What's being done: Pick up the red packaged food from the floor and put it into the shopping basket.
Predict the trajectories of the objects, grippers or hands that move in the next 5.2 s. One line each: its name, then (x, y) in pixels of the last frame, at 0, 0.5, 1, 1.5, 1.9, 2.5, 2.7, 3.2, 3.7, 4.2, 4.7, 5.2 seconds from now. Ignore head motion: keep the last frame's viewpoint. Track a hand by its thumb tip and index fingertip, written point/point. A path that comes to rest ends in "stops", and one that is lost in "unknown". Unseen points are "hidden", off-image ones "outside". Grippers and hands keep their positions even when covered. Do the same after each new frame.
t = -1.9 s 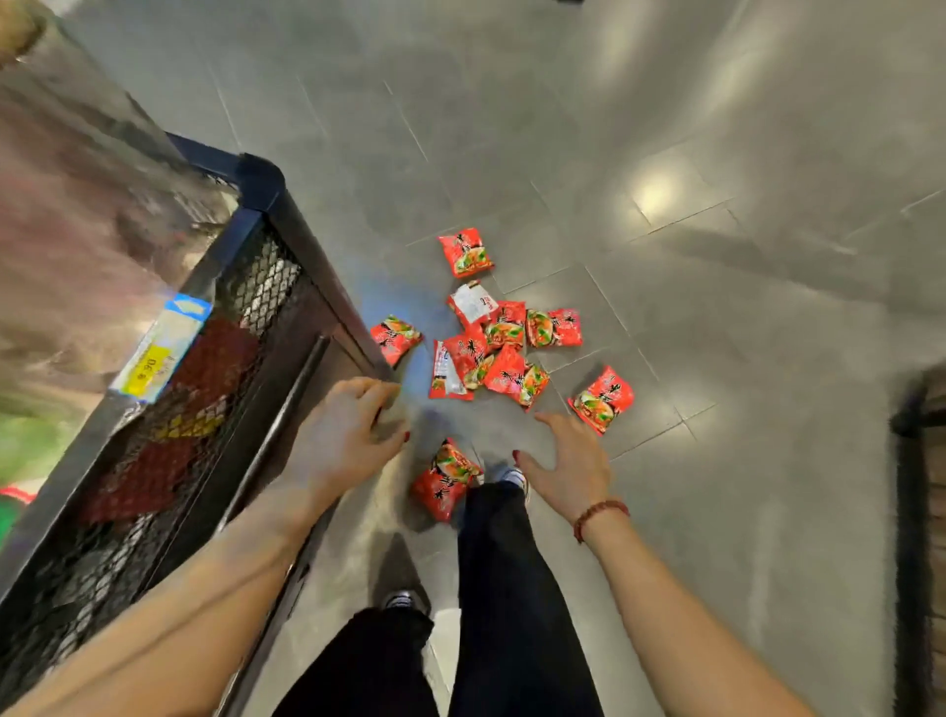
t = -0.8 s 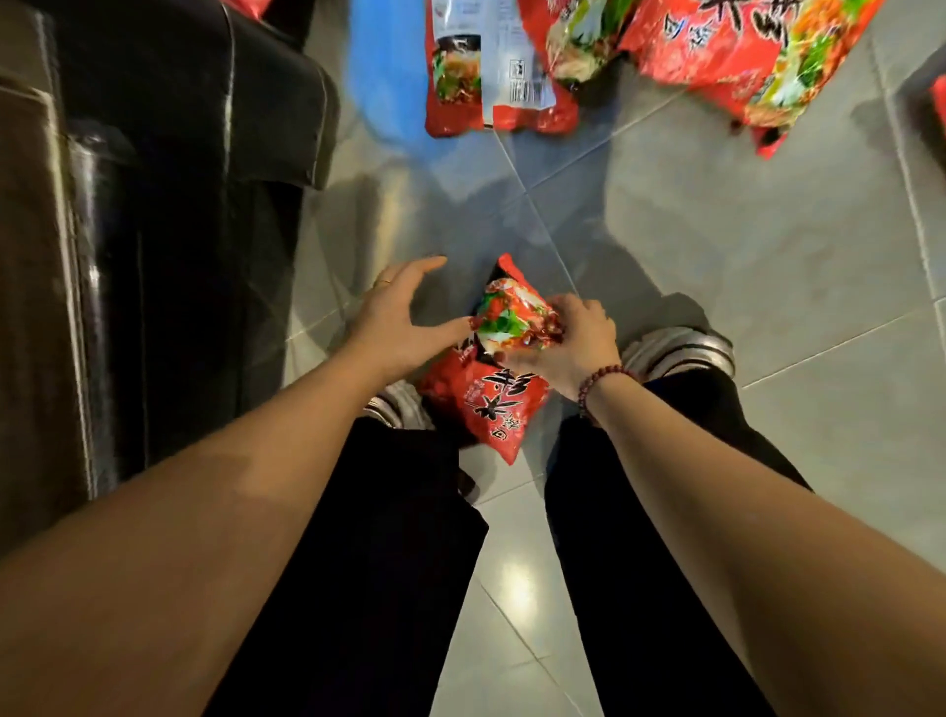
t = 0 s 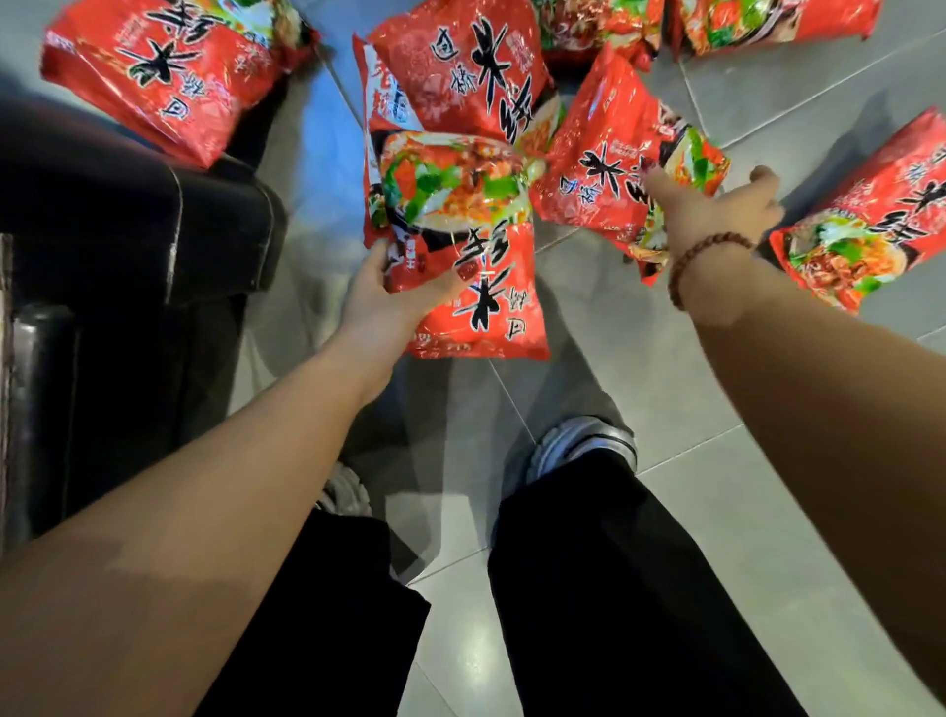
red rice noodle packet: (455, 244) (419, 272) hidden hidden hidden hidden hidden hidden hidden hidden hidden outside
red rice noodle packet: (627, 163) (623, 207) hidden hidden hidden hidden hidden hidden hidden hidden outside outside
left hand: (466, 277)/(434, 242) (424, 306)/(383, 270) unknown

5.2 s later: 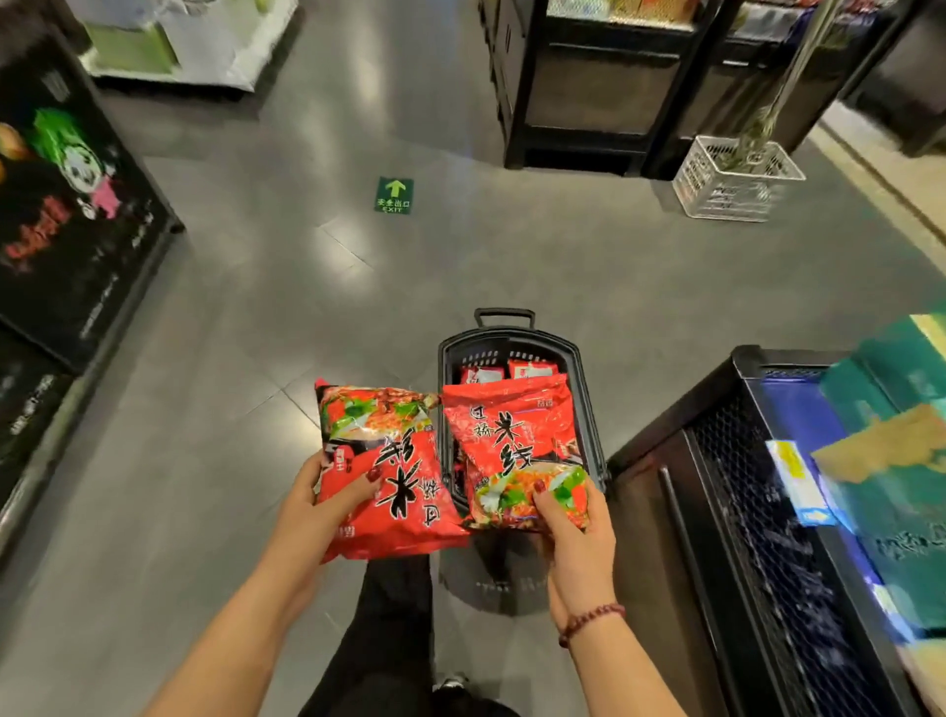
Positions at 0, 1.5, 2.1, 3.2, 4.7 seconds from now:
red rice noodle packet: (384, 470) (452, 371) (482, 360) (501, 340) hidden
red rice noodle packet: (514, 452) (481, 367) hidden hidden hidden
left hand: (379, 476)/(358, 449) (448, 385)/(436, 376) (457, 391)/(445, 364) (476, 379)/(491, 355) unknown
right hand: (531, 496)/(558, 467) (481, 377)/(502, 376) (486, 375)/(506, 362) (529, 373)/(550, 353) unknown

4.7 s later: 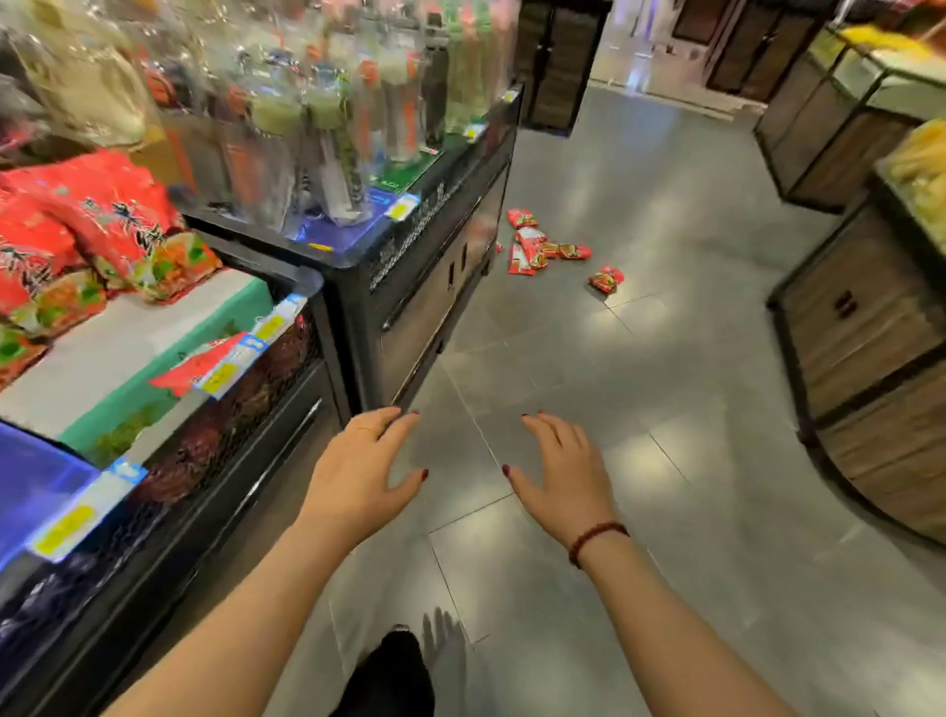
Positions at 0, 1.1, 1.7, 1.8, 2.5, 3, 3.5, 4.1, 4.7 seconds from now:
red rice noodle packet: (532, 253) (532, 253) (532, 253) (532, 253) (532, 253) (532, 253) (532, 253) (531, 249) (548, 212)
red rice noodle packet: (606, 279) (606, 279) (606, 279) (606, 279) (606, 279) (606, 279) (606, 279) (601, 279) (587, 221)
left hand: (420, 479)/(408, 423) (555, 203)/(552, 183) (568, 145)/(567, 132) (572, 141)/(571, 128) (584, 134)/(580, 126) (580, 161)/(570, 160) (556, 235)/(538, 231) (538, 261)/(527, 248) (549, 219)/(543, 210)
right hand: (507, 465)/(524, 418) (607, 200)/(619, 184) (611, 154)/(624, 147) (613, 151)/(625, 144) (631, 144)/(636, 140) (628, 174)/(632, 176) (606, 247)/(612, 248) (593, 277)/(606, 273) (582, 223)/(587, 214)

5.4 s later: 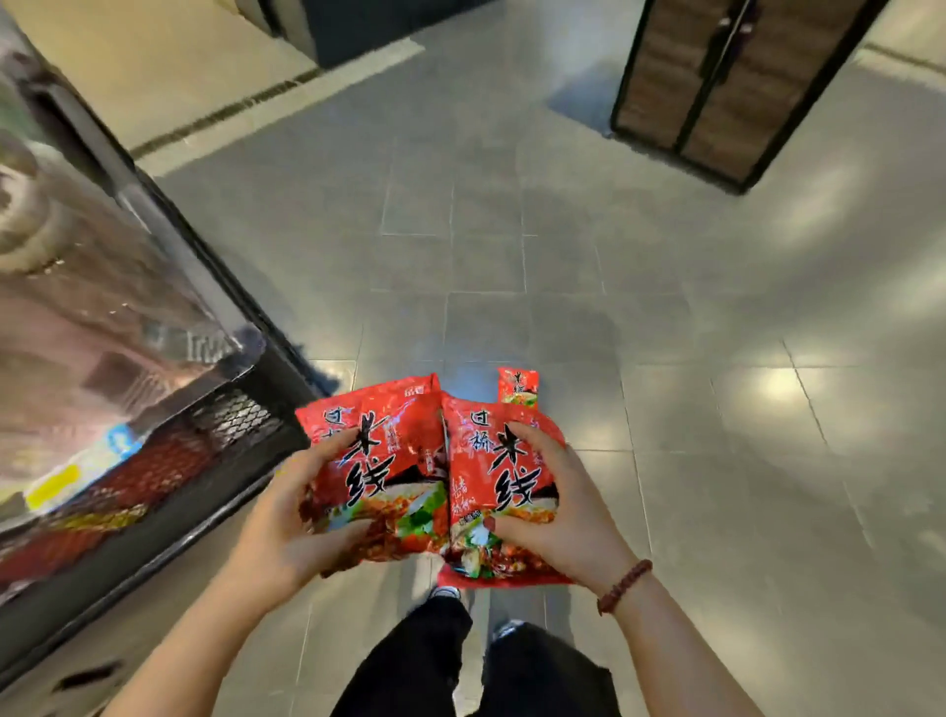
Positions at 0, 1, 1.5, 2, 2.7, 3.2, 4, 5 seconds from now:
red rice noodle packet: (503, 491) outside hidden hidden hidden hidden hidden hidden

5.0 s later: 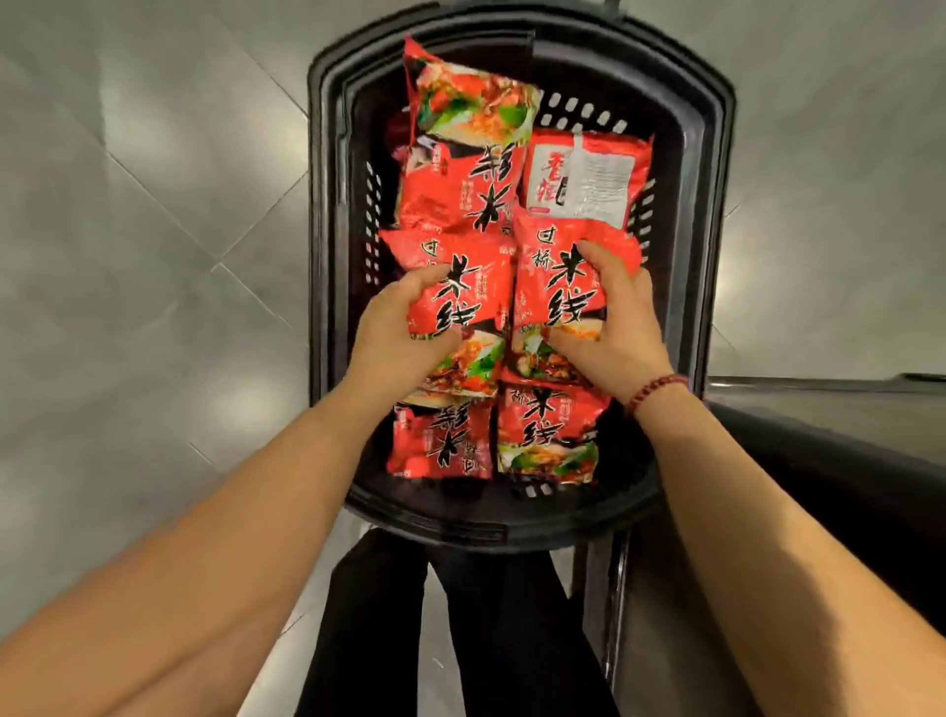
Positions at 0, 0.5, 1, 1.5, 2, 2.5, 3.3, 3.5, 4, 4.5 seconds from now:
red rice noodle packet: (451, 310) (452, 288) (452, 288) (452, 288) hidden hidden hidden hidden hidden hidden
left hand: (463, 334)/(448, 268) (488, 343)/(476, 262) (479, 387)/(475, 304) unknown
right hand: (544, 334)/(574, 247) (527, 316)/(567, 258) (555, 375)/(605, 316) unknown

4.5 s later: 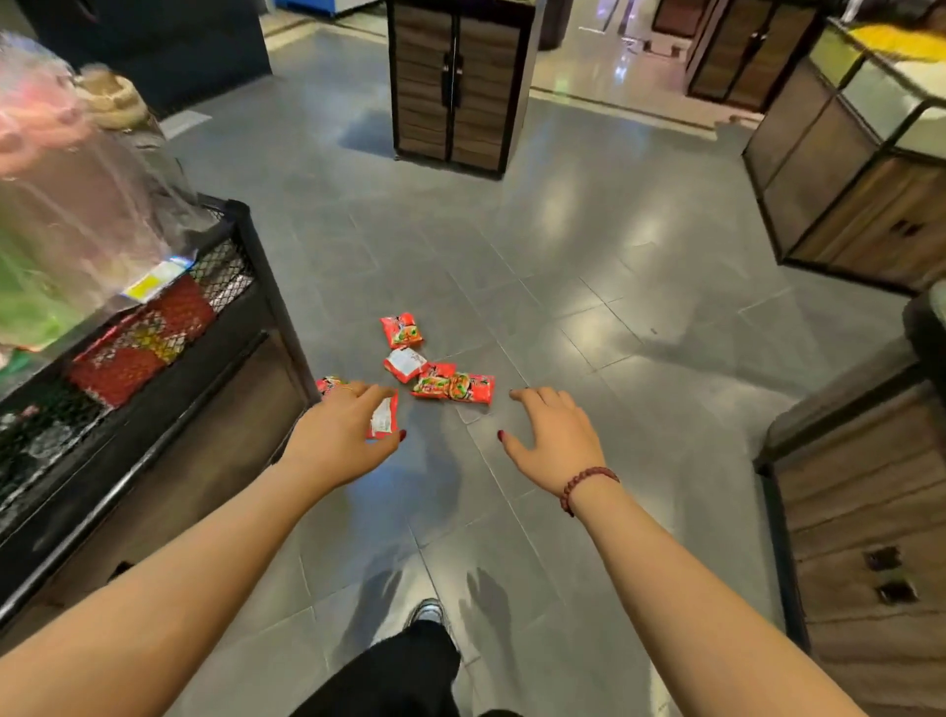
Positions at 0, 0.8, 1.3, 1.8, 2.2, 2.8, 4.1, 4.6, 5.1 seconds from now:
red rice noodle packet: (435, 381) (435, 381) (435, 381) (435, 381) (438, 380) (426, 321) (393, 246) (405, 437) outside
red rice noodle packet: (471, 387) (471, 387) (471, 387) (471, 387) (470, 391) (463, 317) (414, 203) (384, 337) outside
left hand: (406, 435)/(392, 396) (443, 254)/(431, 241) (443, 337)/(426, 333) (433, 384)/(421, 377) (444, 384)/(431, 375) (431, 327)/(420, 314) (416, 242)/(378, 227) (430, 413)/(391, 441) outside
right hand: (503, 431)/(513, 395) (493, 261)/(490, 252) (482, 336)/(480, 326) (468, 394)/(463, 375) (464, 395)/(468, 375) (457, 312)/(469, 302) (423, 210)/(386, 181) (408, 339)/(323, 331) outside

